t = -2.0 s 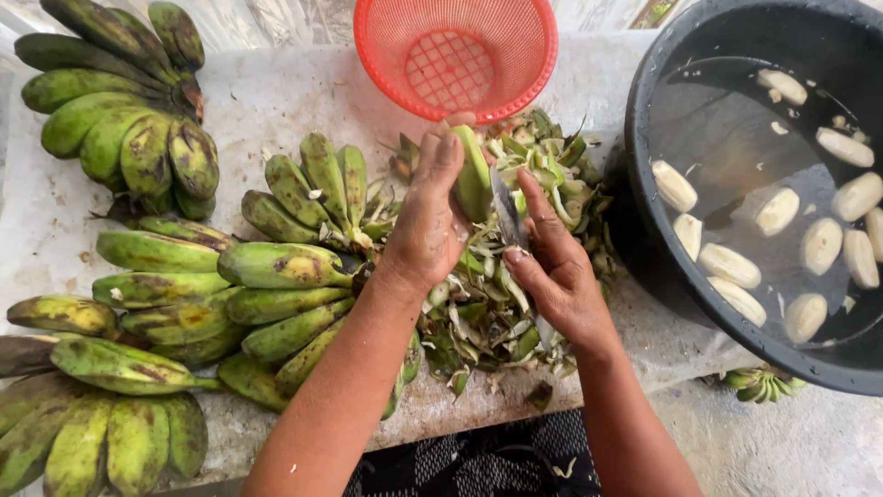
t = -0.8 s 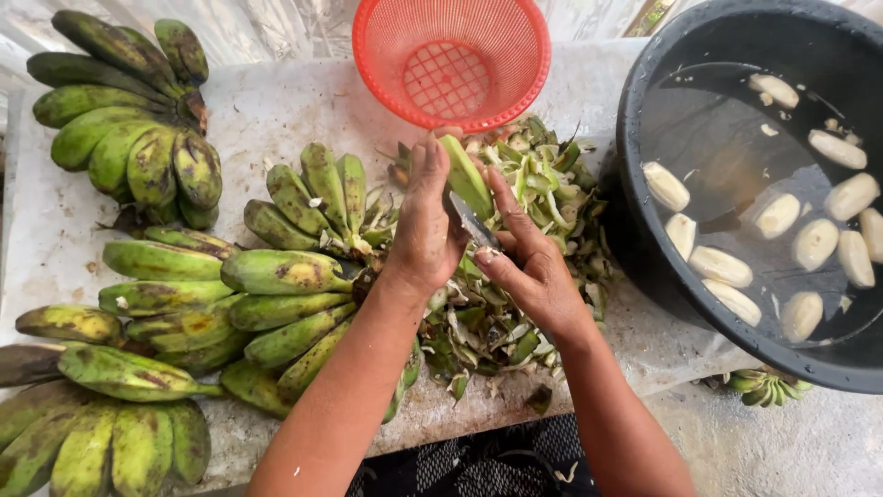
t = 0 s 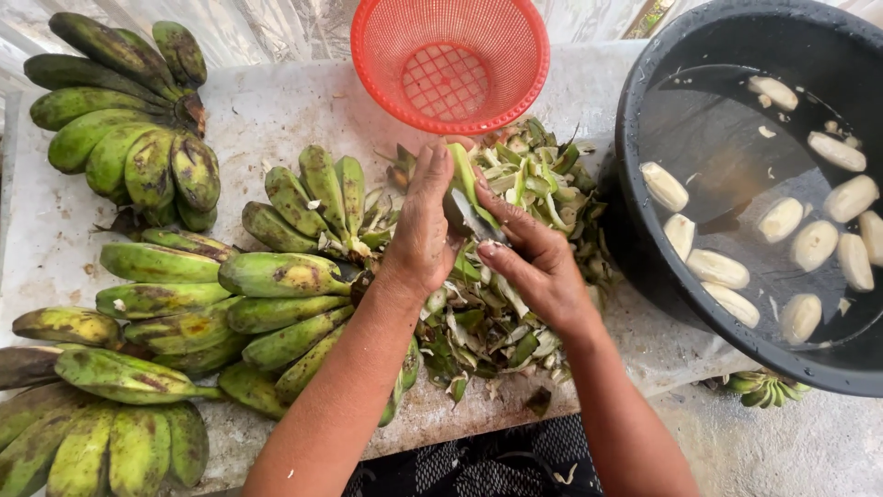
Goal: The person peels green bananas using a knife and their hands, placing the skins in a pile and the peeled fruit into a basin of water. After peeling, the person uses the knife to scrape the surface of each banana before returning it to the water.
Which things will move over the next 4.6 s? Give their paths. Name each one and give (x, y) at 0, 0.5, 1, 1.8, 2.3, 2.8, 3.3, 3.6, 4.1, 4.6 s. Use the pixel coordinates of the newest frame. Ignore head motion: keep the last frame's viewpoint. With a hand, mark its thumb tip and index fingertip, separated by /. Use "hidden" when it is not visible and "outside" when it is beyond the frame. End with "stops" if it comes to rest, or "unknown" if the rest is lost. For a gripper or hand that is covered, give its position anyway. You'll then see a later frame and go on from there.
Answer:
green banana: (462, 182) (478, 180) (481, 188) (478, 177) (484, 176) (452, 172) (459, 171) (460, 180) (461, 174) (468, 179)
knife: (495, 246) (502, 246) (526, 254) (523, 258) (506, 259) (545, 256) (498, 251) (496, 256) (495, 254) (504, 266)
left hand: (431, 148)/(467, 147) (458, 156)/(486, 138) (465, 160)/(494, 145) (470, 164)/(486, 134) (489, 183)/(486, 143) (400, 139)/(448, 123) (412, 136)/(462, 127) (416, 140)/(462, 134) (426, 141)/(468, 126) (439, 147)/(470, 125)
right hand: (483, 251)/(482, 194) (492, 240)/(500, 174) (518, 240)/(499, 179) (525, 213)/(503, 181) (514, 212)/(506, 187) (566, 202)/(536, 171) (478, 262)/(491, 187) (484, 249)/(489, 197) (482, 264)/(486, 191) (518, 228)/(500, 202)

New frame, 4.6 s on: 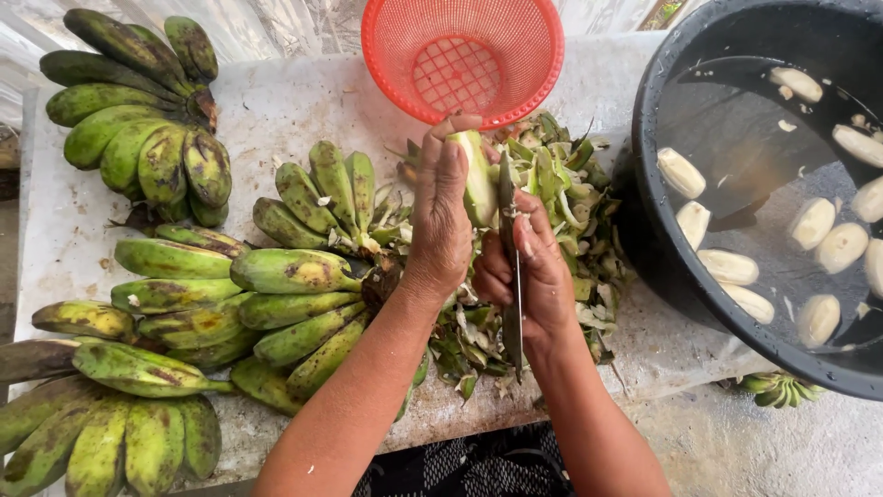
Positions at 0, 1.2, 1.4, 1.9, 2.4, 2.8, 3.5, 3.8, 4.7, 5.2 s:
green banana: (476, 177) (503, 168) (503, 170) (505, 171) (474, 171) (471, 177) (470, 191) (466, 186) (468, 180) (472, 177)
knife: (512, 265) (533, 260) (536, 259) (540, 249) (516, 274) (503, 255) (528, 275) (506, 265) (527, 297) (501, 249)
left hand: (447, 144)/(479, 121) (500, 163)/(508, 126) (508, 174)/(510, 144) (505, 170)/(517, 139) (435, 142)/(477, 132) (433, 138)/(463, 128) (444, 141)/(485, 160) (431, 143)/(476, 155) (439, 136)/(471, 135) (446, 140)/(471, 132)
right hand: (527, 227)/(509, 200) (522, 223)/(525, 157) (529, 217)/(523, 155) (558, 200)/(527, 161) (503, 253)/(513, 172) (489, 259)/(503, 180) (523, 242)/(501, 217) (496, 254)/(495, 190) (506, 260)/(504, 188) (480, 255)/(493, 195)

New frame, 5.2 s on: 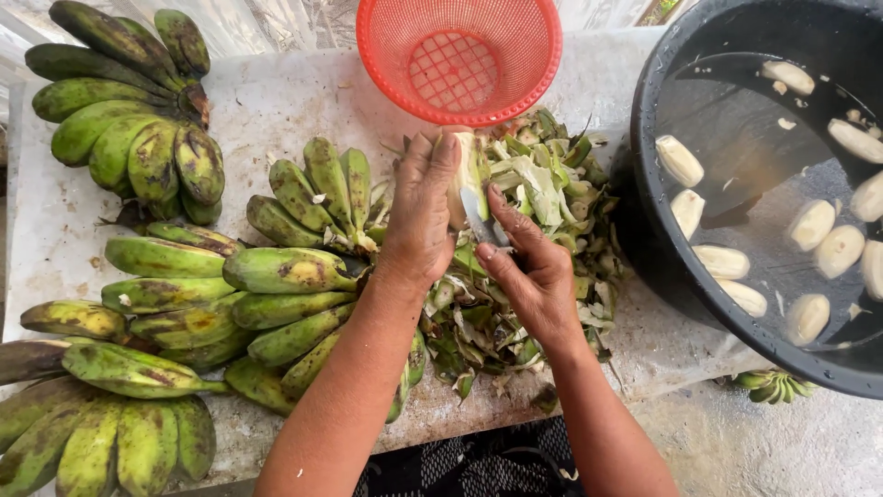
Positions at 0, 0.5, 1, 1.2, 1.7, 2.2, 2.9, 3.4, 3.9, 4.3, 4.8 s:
green banana: (468, 175) (470, 177) (469, 178) (466, 178) (464, 172) (464, 167) (450, 167) (472, 188) (453, 174) stops
knife: (498, 248) (509, 269) (495, 266) (508, 270) (503, 271) (519, 283) (486, 253) (515, 265) (487, 256) (492, 246) (499, 253)
left hand: (441, 139)/(467, 130) (449, 140)/(472, 135) (453, 153)/(467, 141) (448, 153)/(460, 139) (441, 146)/(462, 130) (439, 145)/(456, 120) (414, 139)/(434, 122) (443, 151)/(467, 133) (416, 143)/(452, 129) (434, 140)/(468, 139) (429, 137)/(465, 129)
right hand: (477, 255)/(489, 193) (488, 254)/(498, 180) (504, 216)/(485, 182) (522, 218)/(495, 193) (499, 234)/(488, 187) (541, 210)/(511, 239) (466, 264)/(486, 186) (515, 215)/(501, 184) (466, 270)/(492, 180) (477, 256)/(487, 200) (484, 261)/(483, 191)

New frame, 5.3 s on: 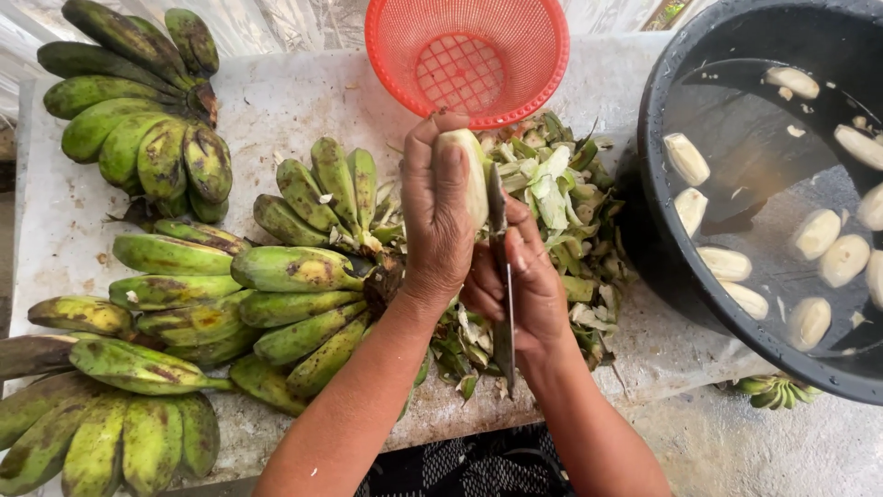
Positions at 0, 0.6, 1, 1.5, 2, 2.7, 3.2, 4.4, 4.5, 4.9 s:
green banana: (470, 174) (484, 189) (493, 191) (436, 173) (466, 175) (470, 171) (473, 171) (485, 169) stops
knife: (504, 276) (536, 274) (528, 273) (527, 289) (550, 256) (500, 249) (515, 272) (524, 270) (529, 265) (530, 263)
left hand: (447, 155)/(468, 137) (465, 160)/(487, 141) (496, 171)/(498, 153) (388, 134)/(428, 117) (446, 139)/(463, 120) (441, 141)/(472, 126) (442, 145)/(470, 114) (472, 157)/(490, 117) (473, 160)/(491, 119) (481, 161)/(498, 126)
right hand: (518, 233)/(490, 199) (519, 248)/(507, 179) (544, 234)/(508, 183) (549, 230)/(507, 227) (543, 226)/(566, 172) (480, 260)/(498, 204) (499, 258)/(503, 197) (506, 245)/(515, 175) (512, 246)/(514, 179) (518, 239)/(515, 183)

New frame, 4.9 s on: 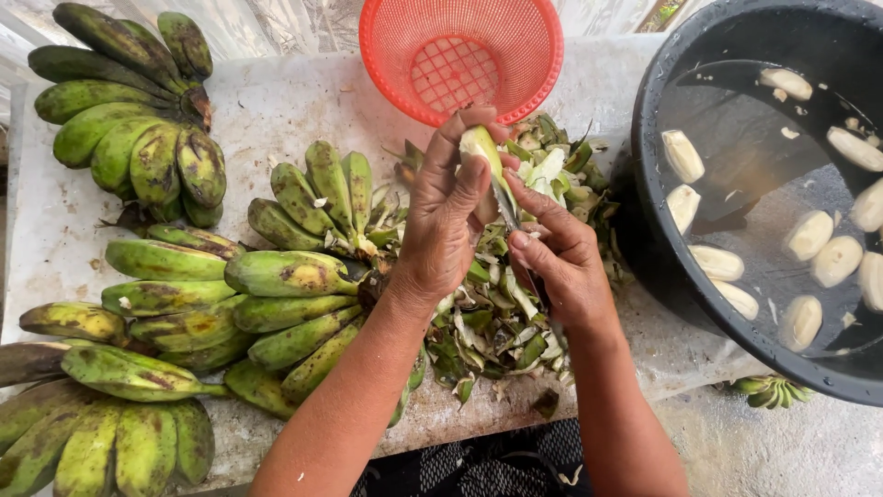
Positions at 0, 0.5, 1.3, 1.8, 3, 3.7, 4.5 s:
left hand: (476, 161)/(492, 125) (460, 159)/(472, 125) (496, 187)/(502, 116) (512, 197)/(508, 126) (475, 162)/(486, 113) (470, 160)/(486, 111) (454, 155)/(470, 107)
right hand: (513, 239)/(510, 183) (542, 210)/(513, 176) (521, 227)/(521, 152) (530, 228)/(520, 164) (513, 230)/(510, 168) (508, 233)/(515, 164) (547, 221)/(515, 185)

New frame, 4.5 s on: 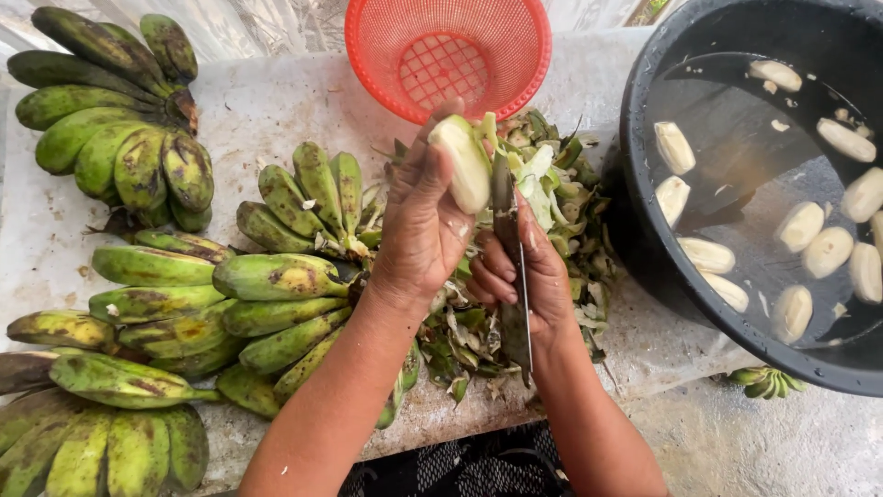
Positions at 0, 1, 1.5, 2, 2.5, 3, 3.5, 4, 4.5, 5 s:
green banana: (464, 163) (460, 172) (472, 178) (474, 171) (467, 168) (485, 167) (487, 169) (501, 173) (485, 179) (478, 182)
knife: (513, 265) (491, 246) (526, 274) (517, 245) (500, 262) (523, 250) (531, 248) (520, 274) (534, 257) (518, 262)
left hand: (436, 157)/(452, 108) (426, 148)/(454, 128) (444, 150)/(474, 123) (454, 154)/(477, 119) (441, 152)/(465, 116) (470, 163)/(486, 113) (478, 171)/(491, 124) (510, 183)/(511, 144) (462, 161)/(483, 130) (444, 158)/(465, 131)
right hand: (533, 219)/(502, 184) (471, 258)/(491, 182) (534, 247)/(500, 198) (497, 241)/(510, 178) (521, 222)/(495, 182) (505, 233)/(515, 161) (522, 226)/(526, 161) (532, 192)/(516, 188) (558, 213)/(526, 179) (543, 219)/(516, 193)

